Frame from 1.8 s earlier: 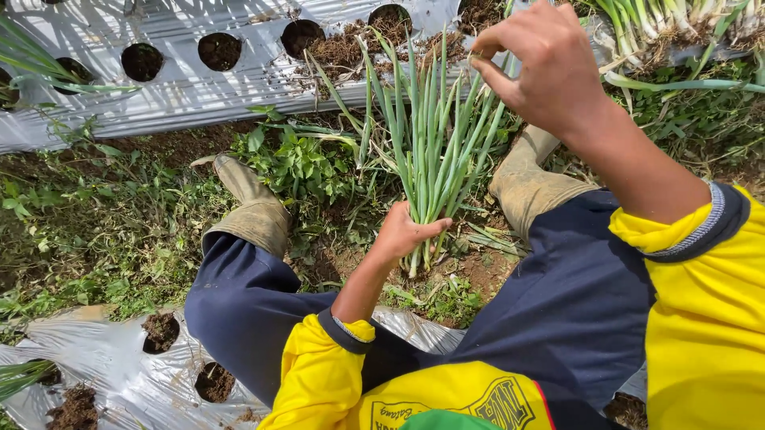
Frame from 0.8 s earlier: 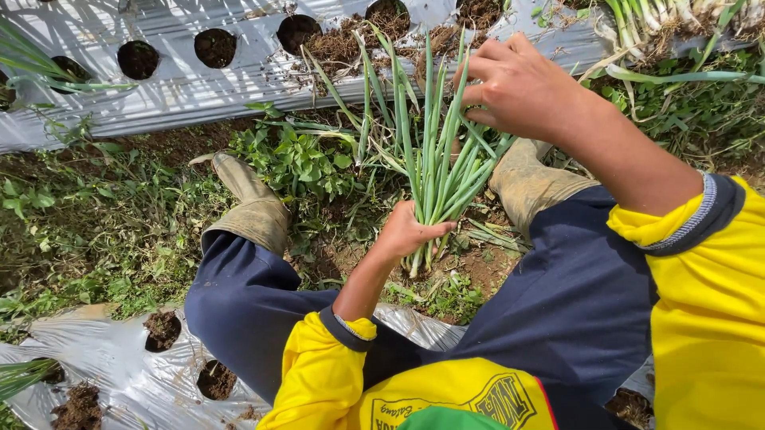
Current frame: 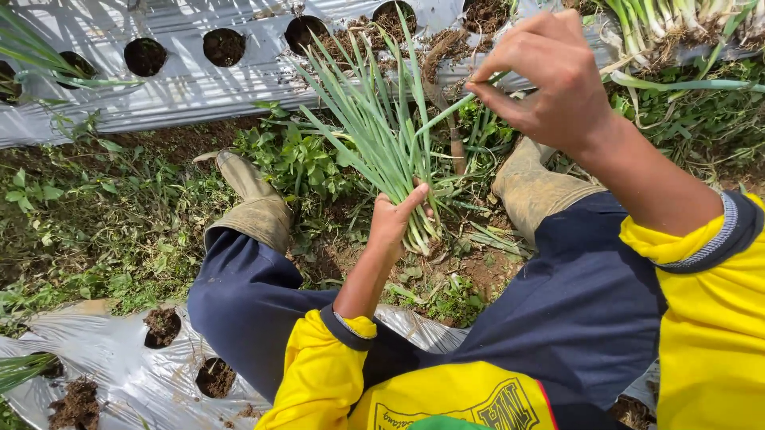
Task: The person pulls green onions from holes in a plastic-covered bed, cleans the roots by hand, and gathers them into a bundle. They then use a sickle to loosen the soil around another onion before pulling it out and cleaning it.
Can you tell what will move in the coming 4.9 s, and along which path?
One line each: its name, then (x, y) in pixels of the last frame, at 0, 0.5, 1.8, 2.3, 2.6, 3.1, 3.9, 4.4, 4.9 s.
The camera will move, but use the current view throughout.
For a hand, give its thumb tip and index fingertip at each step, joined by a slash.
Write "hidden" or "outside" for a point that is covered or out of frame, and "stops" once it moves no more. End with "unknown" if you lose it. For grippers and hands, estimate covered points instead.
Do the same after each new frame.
thick bunch of green onions: (385, 155) (363, 153) (437, 161) (438, 161) (436, 159) (449, 163) (452, 167) (443, 164) (451, 168)
left hand: (426, 190)/(408, 188) (396, 175)/(387, 186) (445, 213)/(435, 194) (443, 216)/(440, 195) (442, 216)/(438, 193) (434, 224)/(430, 195) (434, 223)/(421, 191) (439, 220)/(428, 194) (433, 232)/(428, 215)
right hand: (467, 79)/(482, 77) (471, 119)/(492, 91) (488, 73)/(486, 77) (485, 49)/(501, 74) (494, 51)/(499, 73) (489, 62)/(485, 59) (495, 115)/(497, 118) (464, 74)/(474, 97) (538, 63)/(550, 69)

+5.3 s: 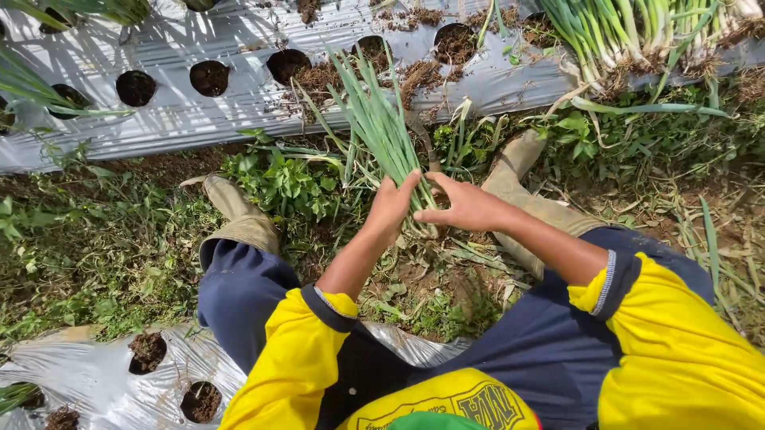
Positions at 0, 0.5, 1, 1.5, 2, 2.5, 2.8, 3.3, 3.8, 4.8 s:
thick bunch of green onions: (385, 137) (502, 73) (540, 12) hidden hidden hidden hidden hidden hidden hidden
sickle with wooden handle: (423, 136) (423, 136) (423, 136) (423, 136) (423, 136) (418, 126) (419, 126) (408, 127) (288, 115) (64, 191)
left hand: (419, 171)/(406, 176) (423, 181)/(420, 162) (413, 176)/(411, 169) (386, 200)/(393, 182) (187, 395)/(199, 382) (212, 357)/(228, 355) (236, 346)/(248, 343) (237, 351)/(247, 350) (161, 428)/(158, 418) (183, 414)/(161, 402)
right hand: (410, 218)/(432, 177) (484, 135)/(510, 120) (534, 70)/(559, 37) (526, 63)/(533, 61) (390, 147)/(381, 152) (428, 174)/(442, 164) (425, 167)/(442, 152) (424, 153)/(437, 150) (339, 137)/(351, 129) (107, 179)/(96, 167)

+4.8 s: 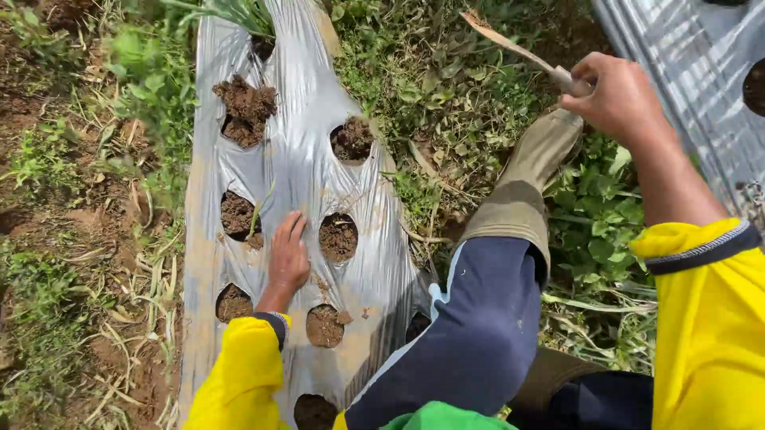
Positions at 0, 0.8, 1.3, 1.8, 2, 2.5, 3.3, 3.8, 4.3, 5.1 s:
sickle with wooden handle: (538, 62) outside (346, 31) (418, 22) (410, 25) (414, 33) (409, 24) (390, 12) (394, 30) (408, 29)
thin bunch of green onions with roots: (245, 14) (245, 14) (245, 14) (245, 14) (221, 16) (217, 44) (216, 74) (210, 81) (217, 91) (206, 92)
left hand: (302, 245)/(305, 219) (303, 260)/(305, 231) (312, 228)/(318, 212) (252, 65)/(279, 46) (262, 62)/(272, 49) (259, 78)/(268, 69) (264, 65)/(268, 72) (268, 69)/(266, 76) (261, 72)/(263, 78) (260, 88)/(255, 74)
right hand: (563, 101)/(574, 81) outside/(463, 1) (337, 60)/(363, 72) (409, 43)/(420, 58) (397, 42)/(409, 59) (408, 51)/(418, 69) (406, 45)/(421, 65) (385, 39)/(402, 63) (395, 47)/(409, 70) (406, 46)/(419, 67)

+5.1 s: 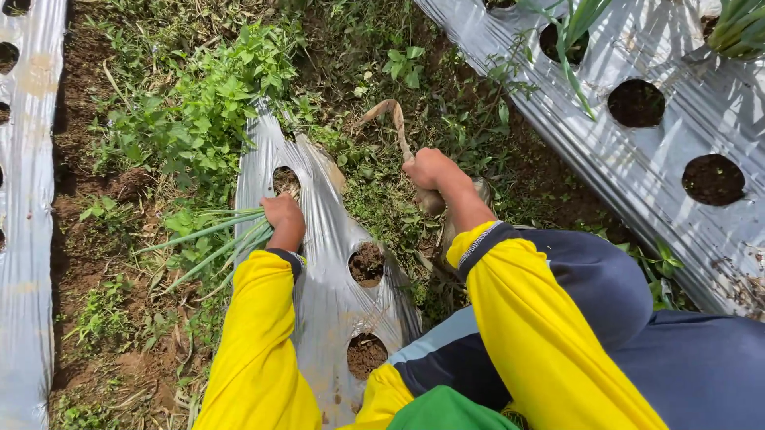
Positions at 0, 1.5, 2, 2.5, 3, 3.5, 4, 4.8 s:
sickle with wooden handle: (404, 146) outside (720, 297) (669, 283) (673, 282) (649, 268) (671, 267) (667, 265)
thin bunch of green onions with roots: (243, 234) (646, 123) (610, 155) (614, 150) (621, 150) (621, 143) (637, 146) (622, 147)
left hand: (287, 216)/(282, 204) (667, 181)/(700, 159) (645, 197)/(635, 200) (669, 188)/(655, 193) (680, 189)/(673, 190) (664, 185)/(655, 188) (687, 182)/(678, 186) (683, 181)/(676, 184)
right hand: (405, 161)/(420, 172) (724, 316)/(719, 304) (652, 316)/(666, 317) (607, 303)/(623, 309) (612, 300)/(628, 305) (599, 295)/(595, 301) (612, 299)/(625, 302) (604, 296)/(613, 301)

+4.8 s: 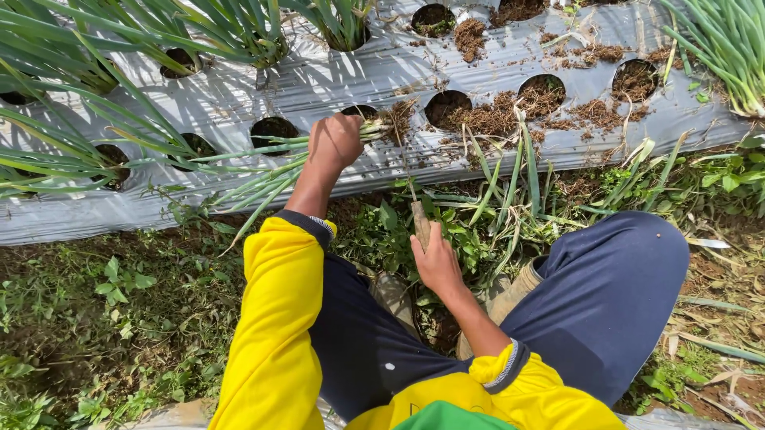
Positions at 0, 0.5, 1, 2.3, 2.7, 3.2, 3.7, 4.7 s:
sickle with wooden handle: (410, 182) (416, 177) (403, 188) (426, 175) (416, 180) (409, 186) (412, 183) (400, 192)
thin bunch of green onions with roots: (294, 165) (290, 167) (288, 164) (294, 168) (279, 145) (278, 142) (284, 162) (277, 169)
left hand: (351, 135)/(353, 139) (348, 140)/(350, 144) (347, 140)/(349, 143) (363, 148)/(352, 124) (340, 134)/(341, 136) (340, 135)/(340, 131) (338, 141)/(339, 147) (352, 161)/(340, 151)
right hand: (413, 240)/(423, 232) (410, 237)/(416, 231) (403, 244)/(408, 242) (415, 234)/(421, 229) (412, 238)/(419, 232) (405, 242)/(408, 237) (412, 239)/(421, 228) (407, 243)/(414, 236)

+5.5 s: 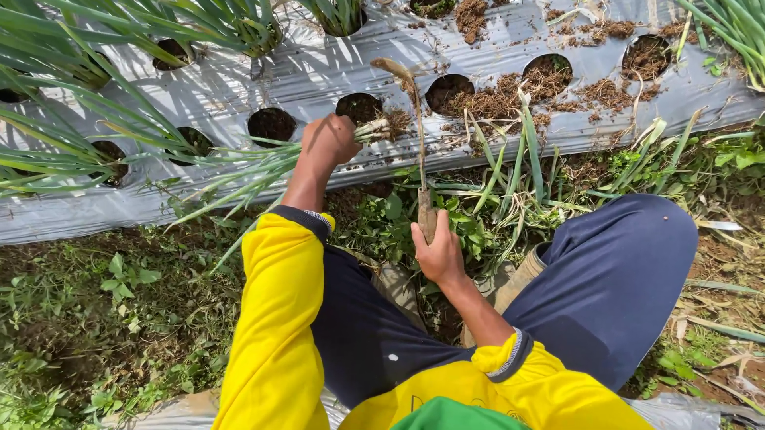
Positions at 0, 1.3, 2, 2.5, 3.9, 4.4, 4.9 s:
sickle with wooden handle: (422, 165) (403, 175) (400, 179) (410, 179) (426, 115) (424, 115) hidden
thin bunch of green onions with roots: (283, 160) (287, 154) (284, 157) (286, 157) (325, 115) (370, 114) (434, 123)
left hand: (356, 148)/(347, 140) (351, 139)/(345, 137) (352, 143)/(344, 128) (352, 144)/(344, 140) (355, 131)/(359, 135) (407, 145)/(413, 150) (419, 151)/(452, 105)
right hand: (412, 227)/(422, 225) (409, 230)/(417, 225) (402, 237)/(408, 234) (407, 235)/(413, 231) (441, 183)/(456, 162) (428, 164)/(442, 146) (462, 171)/(459, 153)

